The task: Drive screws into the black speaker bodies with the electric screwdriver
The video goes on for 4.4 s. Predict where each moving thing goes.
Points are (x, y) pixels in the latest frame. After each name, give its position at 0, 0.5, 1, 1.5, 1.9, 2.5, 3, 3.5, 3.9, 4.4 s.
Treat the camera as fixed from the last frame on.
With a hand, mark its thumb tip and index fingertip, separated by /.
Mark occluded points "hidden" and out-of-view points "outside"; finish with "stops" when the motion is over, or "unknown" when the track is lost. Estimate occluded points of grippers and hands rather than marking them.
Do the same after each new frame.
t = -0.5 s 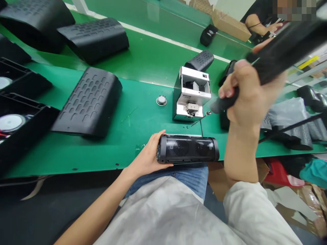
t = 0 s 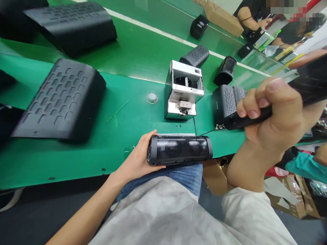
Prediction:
black electric screwdriver: (289, 92) (280, 111) (278, 104) (278, 41) (265, 48) (264, 49) outside (278, 120) (271, 116) (298, 82)
right hand: (275, 80)/(304, 66) (231, 113)/(247, 112) (233, 110)/(247, 103) (244, 11)/(255, 30) (235, 23)/(247, 38) (230, 46)/(244, 48) (297, 87)/outside (246, 114)/(264, 113) (240, 112)/(258, 108) (316, 60)/outside

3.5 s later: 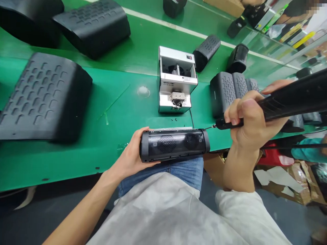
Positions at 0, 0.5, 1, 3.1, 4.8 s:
black electric screwdriver: (278, 103) (270, 100) (304, 46) (267, 20) hidden
left hand: (160, 159)/(150, 129) (160, 159)/(150, 128) (164, 160)/(154, 127) (165, 158)/(152, 129) (167, 159)/(155, 129)
right hand: (240, 100)/(261, 97) (234, 98)/(255, 92) unknown

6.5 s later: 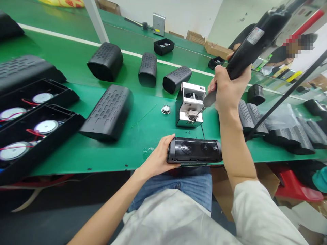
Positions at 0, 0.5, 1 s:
black electric screwdriver: (244, 56) (275, 145) (259, 154)
right hand: (216, 57)/(230, 62) (270, 113)/(298, 142) (217, 150)/(241, 142)

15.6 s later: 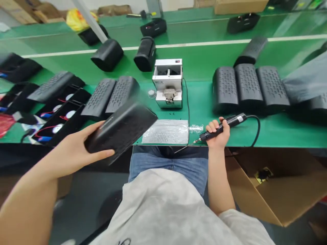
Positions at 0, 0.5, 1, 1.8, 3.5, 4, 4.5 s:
black electric screwdriver: (222, 127) (279, 147) (267, 146) (244, 134) (235, 130) (275, 149) (278, 70)
black speaker body: (122, 131) (171, 125) (175, 142) (164, 142) (164, 142) (164, 142) (173, 137)
small round metal speaker driver: (152, 94) (152, 94) (152, 94) (151, 112) hidden hidden (150, 92)
left hand: (115, 149)/(111, 123) (156, 136)/(162, 114) (152, 150)/(157, 135) (149, 114)/(151, 109) unknown
right hand: (226, 116)/(220, 121) (314, 140)/(300, 136) (289, 140)/(280, 138) (253, 135)/(245, 129) (243, 118)/(233, 117) (284, 144)/(276, 140) outside/(270, 60)

